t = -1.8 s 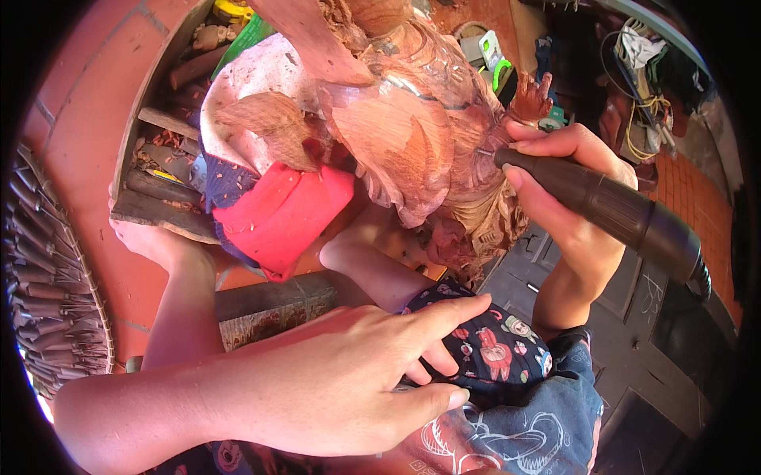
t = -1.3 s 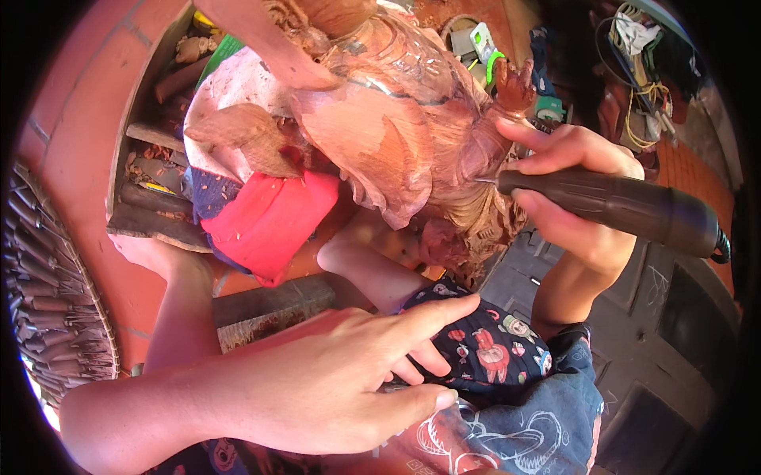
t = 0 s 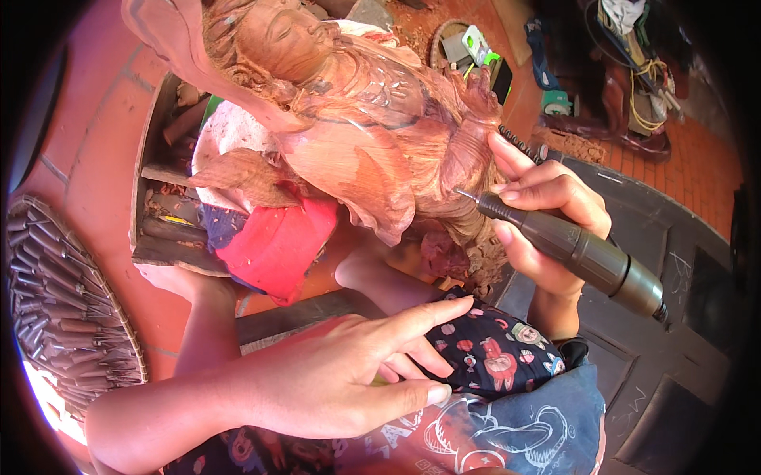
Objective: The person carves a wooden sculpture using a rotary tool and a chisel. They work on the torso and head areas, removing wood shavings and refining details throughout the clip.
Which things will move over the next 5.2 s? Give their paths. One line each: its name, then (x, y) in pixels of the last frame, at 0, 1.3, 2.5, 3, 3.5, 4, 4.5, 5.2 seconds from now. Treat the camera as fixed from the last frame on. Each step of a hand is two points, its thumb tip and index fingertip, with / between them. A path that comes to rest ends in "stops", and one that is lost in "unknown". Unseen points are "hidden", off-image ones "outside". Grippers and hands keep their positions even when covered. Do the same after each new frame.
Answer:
dark green rotary tool handpiece: (571, 247) (577, 228) (579, 239) (570, 250) (575, 243) (567, 243) (583, 258) (483, 335)
thin metal carving bit: (465, 194) (463, 155) (472, 172) (461, 196) (466, 196) (454, 185) (484, 202) (411, 267)
left hand: (441, 394)/(452, 300) (433, 403)/(448, 305) (437, 394)/(450, 309) (437, 395)/(452, 309) (434, 389)/(447, 308) (436, 393)/(449, 310) (425, 376)/(439, 309) (446, 327)/(458, 319)
right hand: (496, 226)/(511, 200) (489, 186)/(507, 161) (500, 200)/(517, 184) (494, 225)/(507, 202) (497, 213)/(511, 201) (488, 214)/(500, 189) (515, 245)/(530, 216) (449, 312)/(471, 308)

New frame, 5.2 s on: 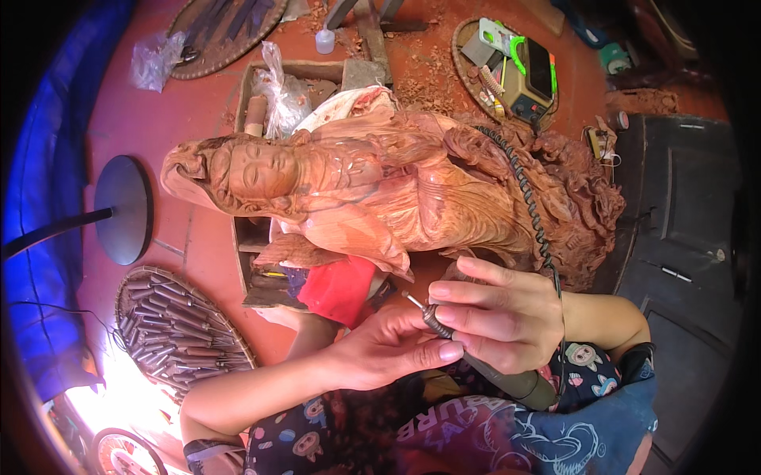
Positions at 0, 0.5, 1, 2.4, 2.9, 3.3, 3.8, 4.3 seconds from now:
dark green rotary tool handpiece: (490, 360) (406, 344) (330, 348) (375, 319) (519, 249) (571, 273) (548, 269) (512, 253)
thin metal carving bit: (414, 300) (302, 261) (231, 275) (261, 246) (473, 131) (593, 209) (555, 206) (489, 180)
left hand: (446, 351)/(471, 343) (326, 308)/(381, 288) (260, 323)/(293, 304) (324, 301)/(349, 278) (542, 240)/(500, 233) (584, 302)/(537, 298) (588, 288)/(503, 298) (563, 258)/(478, 293)
right hand: (458, 338)/(467, 335) (514, 367)/(485, 347) (538, 92)/(500, 75) (550, 125)/(548, 118) (509, 313)/(468, 265) (557, 356)/(524, 320) (551, 349)/(524, 327) (515, 330)/(503, 313)

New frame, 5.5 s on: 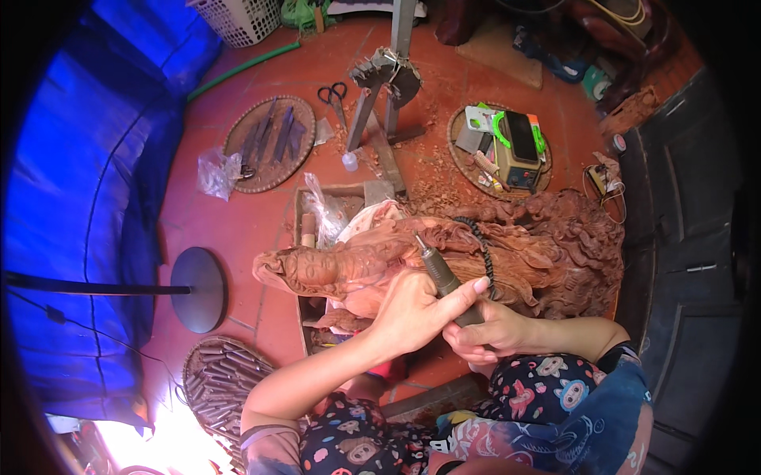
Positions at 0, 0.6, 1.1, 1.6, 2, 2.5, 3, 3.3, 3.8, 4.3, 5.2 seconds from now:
dark green rotary tool handpiece: (452, 289) (458, 287) (465, 305) (483, 301) (472, 308) (473, 308) (472, 309) (466, 310) (458, 313) (476, 295) (474, 295)
thin metal carving bit: (420, 241) (420, 228) (366, 52) hidden hidden hidden hidden hidden hidden hidden hidden
sanding bit with brown head: hidden hidden hidden hidden hidden hidden (350, 92) (346, 102) (348, 113) (426, 240) (427, 244)
left hand: (482, 282)/(455, 312) (425, 253)/(428, 225) (365, 56)/(358, 52) (347, 81)/(340, 69) (369, 93)/(347, 90) (366, 91)/(355, 89) (345, 100)/(348, 97) (334, 115)/(347, 114) (337, 117)/(346, 121) (413, 231)/(417, 228) (414, 234)/(416, 229)
right hand: (453, 336)/(459, 337) (470, 337)/(472, 334) (470, 345)/(480, 340) (488, 345)/(494, 338) (478, 351)/(485, 344) (478, 349)/(489, 342) (479, 350)/(488, 344) (473, 353)/(481, 346) (462, 355)/(473, 346) (477, 341)/(477, 331) (474, 339)/(473, 331)

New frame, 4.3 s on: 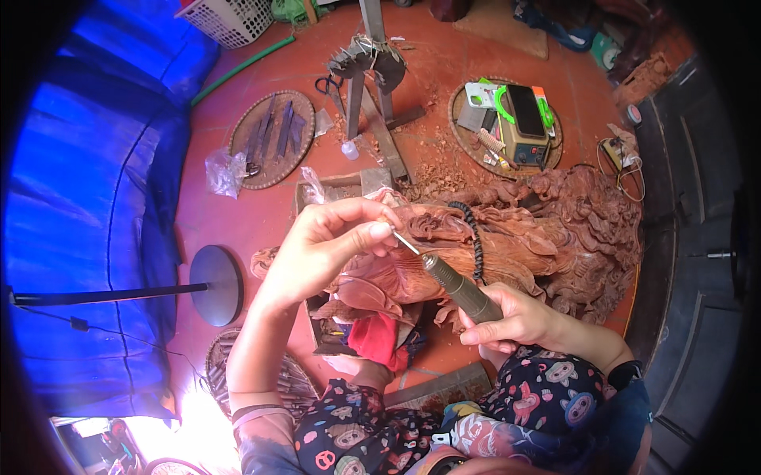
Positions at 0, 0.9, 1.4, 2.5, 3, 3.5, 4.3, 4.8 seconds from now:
dark green rotary tool handpiece: (465, 292) (463, 292) (469, 280) (552, 219) (535, 230) (510, 267) (492, 275) (507, 289)
sanding bit with brown head: (403, 239) (405, 243) (433, 227) (541, 153) (516, 165) (482, 213) (446, 230) (456, 250)
left hand: (387, 230)/(395, 226) (389, 234)/(394, 227) (439, 274)/(454, 222) (273, 190)/(275, 182) (328, 203)/(331, 190) (316, 211)/(316, 204) (271, 146)/(272, 134) (325, 102)/(338, 86)
right hand: (463, 341)/(467, 330) (461, 339)/(463, 329) (478, 330)/(481, 330) (546, 258)/(555, 252) (523, 276)/(541, 268) (492, 306)/(513, 296) (476, 316)/(493, 306) (502, 335)/(496, 305)

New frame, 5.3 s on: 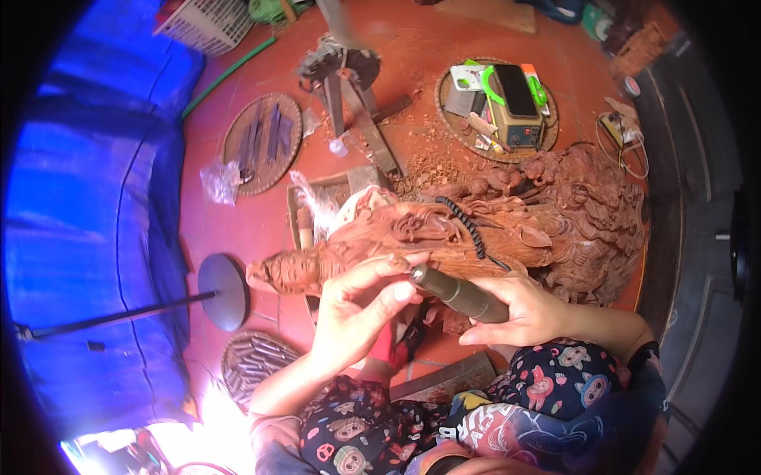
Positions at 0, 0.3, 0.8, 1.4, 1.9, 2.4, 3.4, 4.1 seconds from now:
dark green rotary tool handpiece: (464, 297) (436, 324) (413, 336) (341, 345) (355, 336) (351, 325) (474, 304) (472, 282)
sanding bit with brown head: (401, 265) (371, 302) (337, 311) (244, 314) (266, 301) (269, 290) (418, 286) (415, 264)
left hand: (410, 296)/(420, 261) (370, 308)/(390, 287) (369, 341)/(384, 312) (257, 338)/(285, 315) (275, 324)/(311, 308) (283, 315)/(316, 290) (435, 299)/(468, 295) (430, 282)/(465, 276)
right hand: (464, 347)/(457, 310) (446, 368)/(439, 333) (423, 387)/(423, 355) (538, 131)/(531, 133) (562, 128)/(533, 132) (540, 117)/(510, 106) (469, 319)/(439, 295) (465, 290)/(438, 268)

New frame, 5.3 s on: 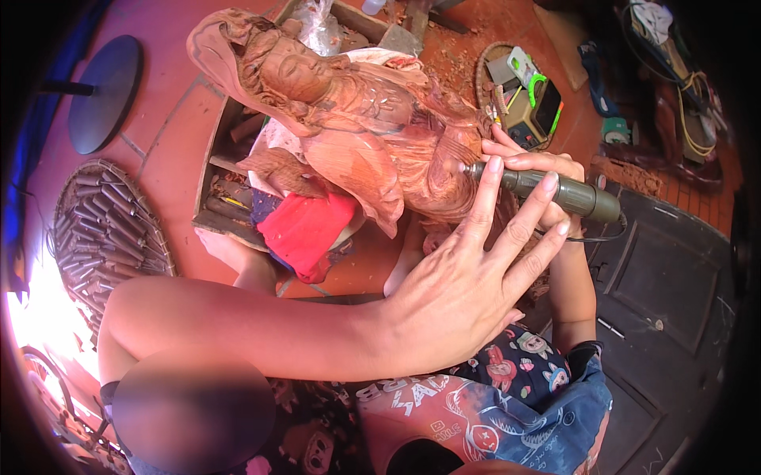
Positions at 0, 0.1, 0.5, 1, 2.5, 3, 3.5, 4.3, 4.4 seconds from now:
dark green rotary tool handpiece: (549, 191) (552, 195) (564, 201) (563, 228) (549, 186) (547, 185) (554, 198) (550, 223) (548, 233)
sanding bit with brown head: (460, 167) (460, 165) (459, 168) (447, 187) (427, 165) (427, 170) (437, 179) (443, 171) (440, 185)
left hand: (512, 309)/(552, 229) (510, 311)/(551, 229) (512, 312)/(559, 228) (478, 330)/(549, 252) (462, 306)/(521, 218) (466, 307)/(517, 221) (465, 309)/(530, 233) (468, 299)/(527, 220) (465, 301)/(517, 219)
right hand: (533, 209)/(500, 159) (529, 211)/(501, 160) (538, 217)/(511, 159) (513, 223)/(500, 176) (489, 187)/(481, 148) (488, 189)/(479, 150) (497, 189)/(490, 150) (498, 214)/(494, 167) (496, 221)/(489, 176)

